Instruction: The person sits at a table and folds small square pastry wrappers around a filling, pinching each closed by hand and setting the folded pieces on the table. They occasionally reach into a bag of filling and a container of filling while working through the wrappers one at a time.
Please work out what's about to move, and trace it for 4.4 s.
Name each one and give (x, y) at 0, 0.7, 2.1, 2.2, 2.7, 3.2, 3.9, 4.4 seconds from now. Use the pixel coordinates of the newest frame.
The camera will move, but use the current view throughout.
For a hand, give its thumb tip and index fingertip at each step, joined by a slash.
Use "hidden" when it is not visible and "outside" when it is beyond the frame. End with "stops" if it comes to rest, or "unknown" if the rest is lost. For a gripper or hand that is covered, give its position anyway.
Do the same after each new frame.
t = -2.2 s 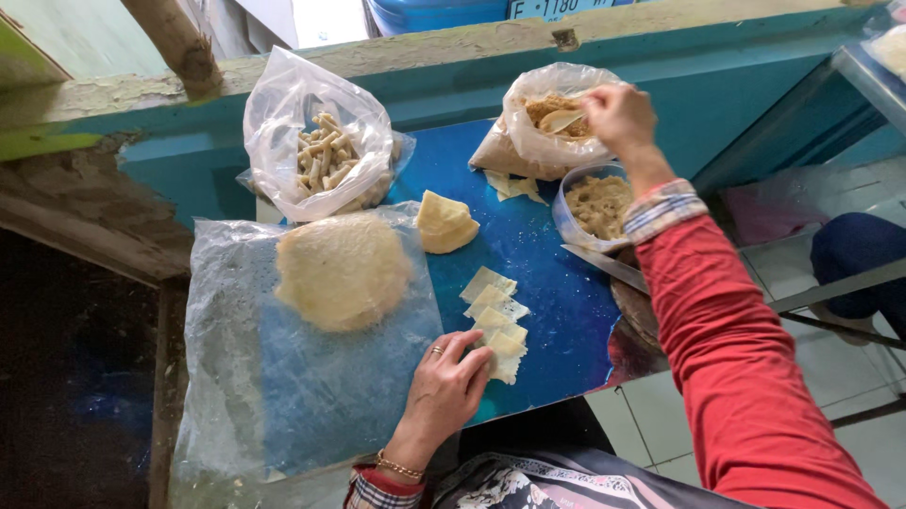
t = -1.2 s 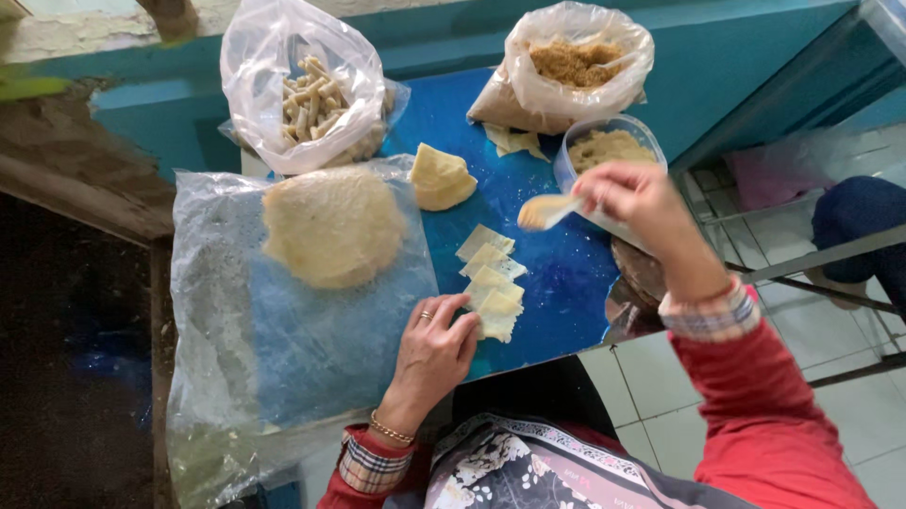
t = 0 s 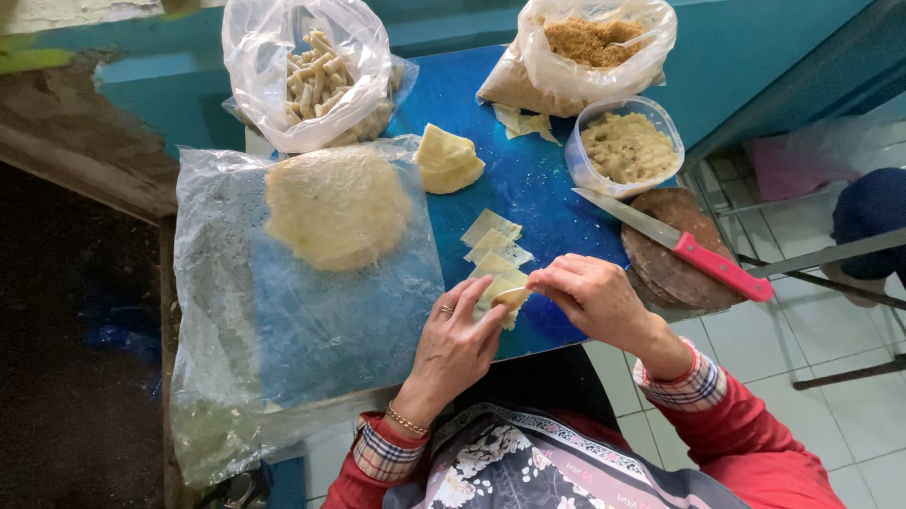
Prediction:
small cream plastic spoon: (515, 296) (613, 98) (604, 45) stops
left hand: (495, 328)/(504, 306) (473, 323)/(471, 310) (497, 319)/(494, 316) (494, 330)/(492, 314) (501, 314)/(498, 311) (502, 309)/(497, 307) (499, 302)/(495, 299) (499, 298)/(493, 301)
right hand: (541, 291)/(534, 280) (674, 95)/(663, 98) (514, 337)/(518, 320) (511, 335)/(512, 322) (511, 308)/(515, 300) (526, 305)/(529, 298) (512, 314)/(508, 301) (511, 300)/(513, 295)

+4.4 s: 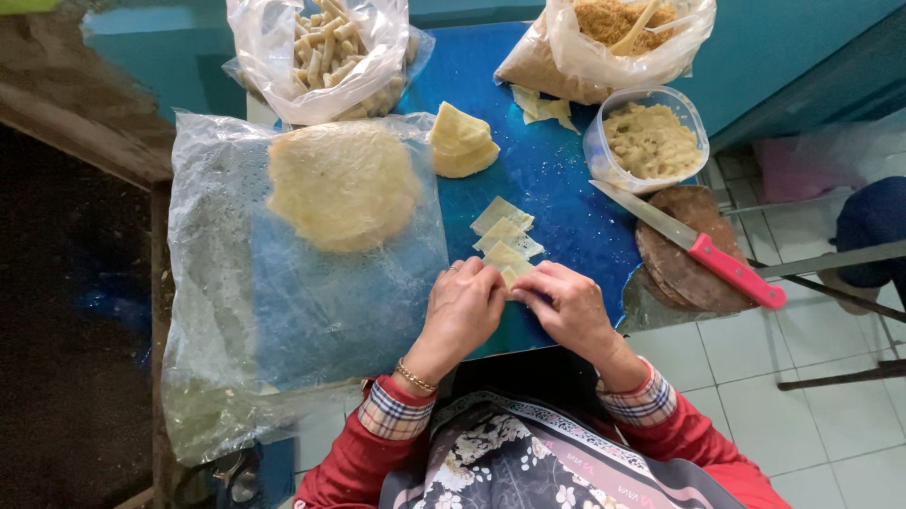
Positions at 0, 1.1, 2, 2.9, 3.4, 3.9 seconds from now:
left hand: (503, 288)/(497, 291) (501, 291)/(497, 291) (498, 281)/(497, 281) (495, 283)/(489, 270) (494, 287)/(490, 283) (494, 285)/(490, 285)
right hand: (515, 291)/(518, 285) (515, 287)/(514, 279) (516, 285)/(516, 277) (514, 269)/(512, 266) (517, 289)/(513, 278) (514, 277)/(512, 260)

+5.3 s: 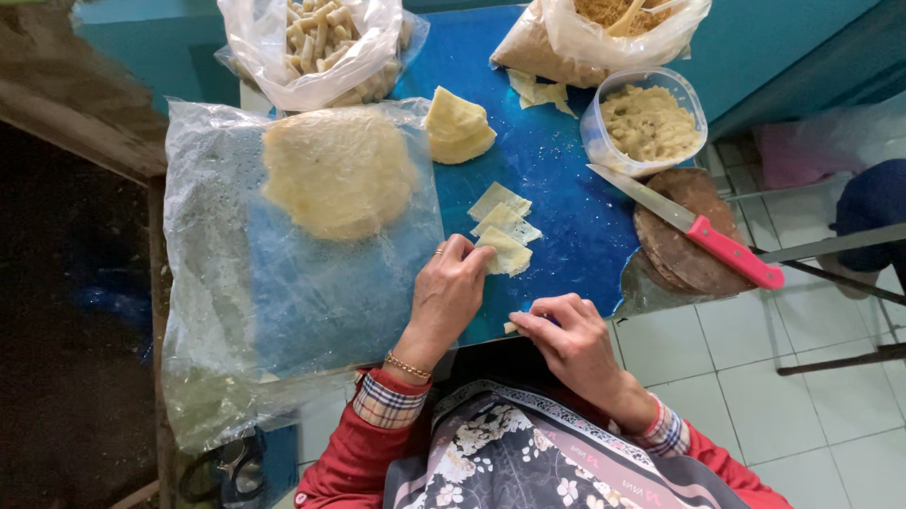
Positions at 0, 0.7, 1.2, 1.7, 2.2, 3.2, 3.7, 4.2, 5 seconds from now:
small cream plastic spoon: (627, 17) (627, 17) (627, 17) (627, 17) hidden hidden (628, 26) (516, 237) (511, 248)
small pale pastry wrapper: (512, 327) (521, 261) outside hidden hidden hidden hidden hidden hidden
left hand: (484, 265)/(491, 253) (484, 275)/(488, 271) (485, 294)/(492, 276) (491, 292)/(493, 279) (484, 290)/(489, 277) (483, 288)/(485, 278) (485, 288)/(488, 278) (482, 270)/(493, 247) (487, 280)/(499, 256)
right hand: (525, 333)/(514, 315) (523, 272)/(518, 256) (384, 30)/(369, 8) (677, 78)/(674, 75) (620, 3)/(618, 1) (601, 2)/(603, 2) (669, 20)/(660, 23) (546, 222)/(539, 217) (539, 254)/(530, 245)

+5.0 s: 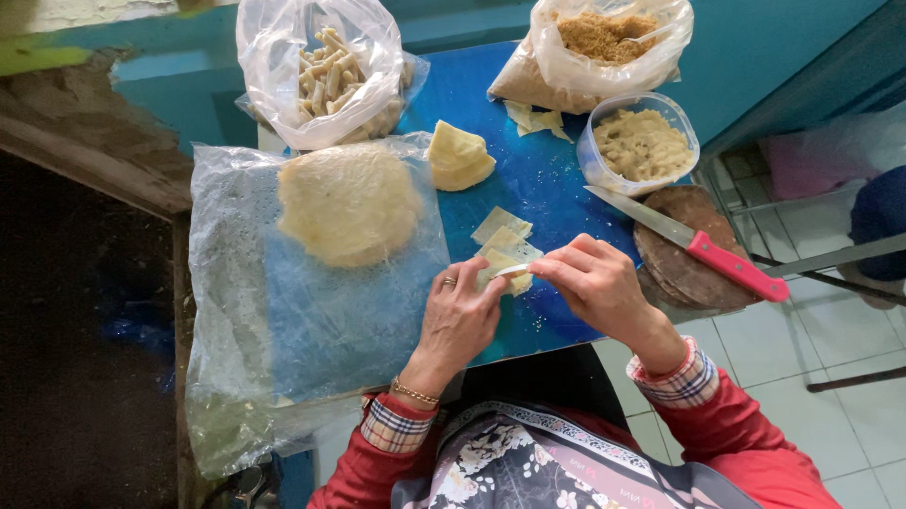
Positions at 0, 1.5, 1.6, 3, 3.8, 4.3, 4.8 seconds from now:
small cream plastic spoon: (512, 270) (617, 49) (617, 49) (625, 46) stops
small pale pastry wrapper: (514, 281) (514, 281) (514, 281) (502, 279) (500, 296) stops
left hand: (494, 301)/(505, 278) (473, 282)/(471, 279) (475, 282)/(471, 278) (497, 298)/(496, 287) (499, 310)/(497, 310) (497, 307)/(492, 305) (504, 317)/(501, 318)
right hand: (543, 275)/(533, 266) (636, 24)/(638, 25) (615, 43)/(617, 40) (512, 299)/(511, 279) (512, 310)/(515, 303) (514, 318)/(507, 308) (517, 316)/(516, 309)

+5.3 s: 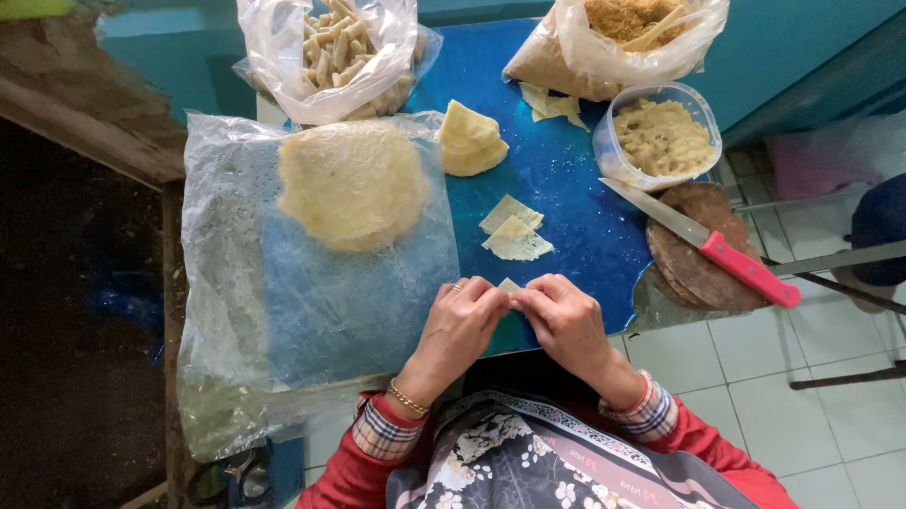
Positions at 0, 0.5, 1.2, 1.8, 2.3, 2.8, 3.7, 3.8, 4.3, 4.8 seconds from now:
small pale pastry wrapper: (510, 288) (512, 290) (468, 117) hidden hidden hidden hidden hidden hidden hidden
lacy pale pastry wrapper: (518, 242) (518, 242) (518, 242) (513, 241) (514, 241) (509, 228) (527, 276) stops
left hand: (504, 307)/(502, 305) (502, 297)/(499, 297) (488, 283)/(494, 271) (491, 280)/(494, 265) (480, 260)/(485, 253) (511, 261)/(495, 241) (500, 300)/(501, 287) (500, 301)/(501, 290) stops
right hand: (519, 304)/(516, 297) (525, 295)/(520, 281) (473, 120)/(476, 106) (535, 258)/(536, 246) (538, 259)/(540, 247) (524, 225)/(531, 223) (626, 186)/(636, 175) (633, 181)/(638, 168) (578, 252)/(551, 233) (665, 12)/(669, 14)

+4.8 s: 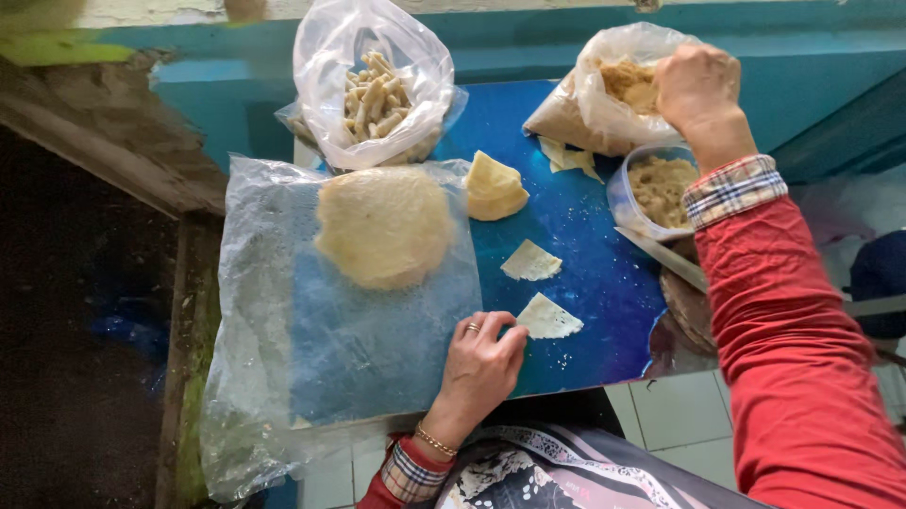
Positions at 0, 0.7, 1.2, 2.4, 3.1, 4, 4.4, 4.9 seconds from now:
small cream plastic spoon: (644, 96) (667, 93) (562, 310) (561, 313) (649, 185) (670, 107) stops
left hand: (520, 344)/(523, 335) (522, 339)/(523, 333) (527, 338)/(538, 312) (531, 339)/(541, 321) (534, 342)/(543, 325) (518, 323)/(512, 324) (523, 324)/(518, 324) (528, 338)/(531, 329)
right hand: (668, 77)/(671, 78) (698, 92)/(691, 98) (589, 300)/(584, 297) (586, 306)/(584, 300) (695, 190)/(678, 192) (574, 324)/(583, 318) (554, 327)/(560, 318) (544, 344)/(541, 324)

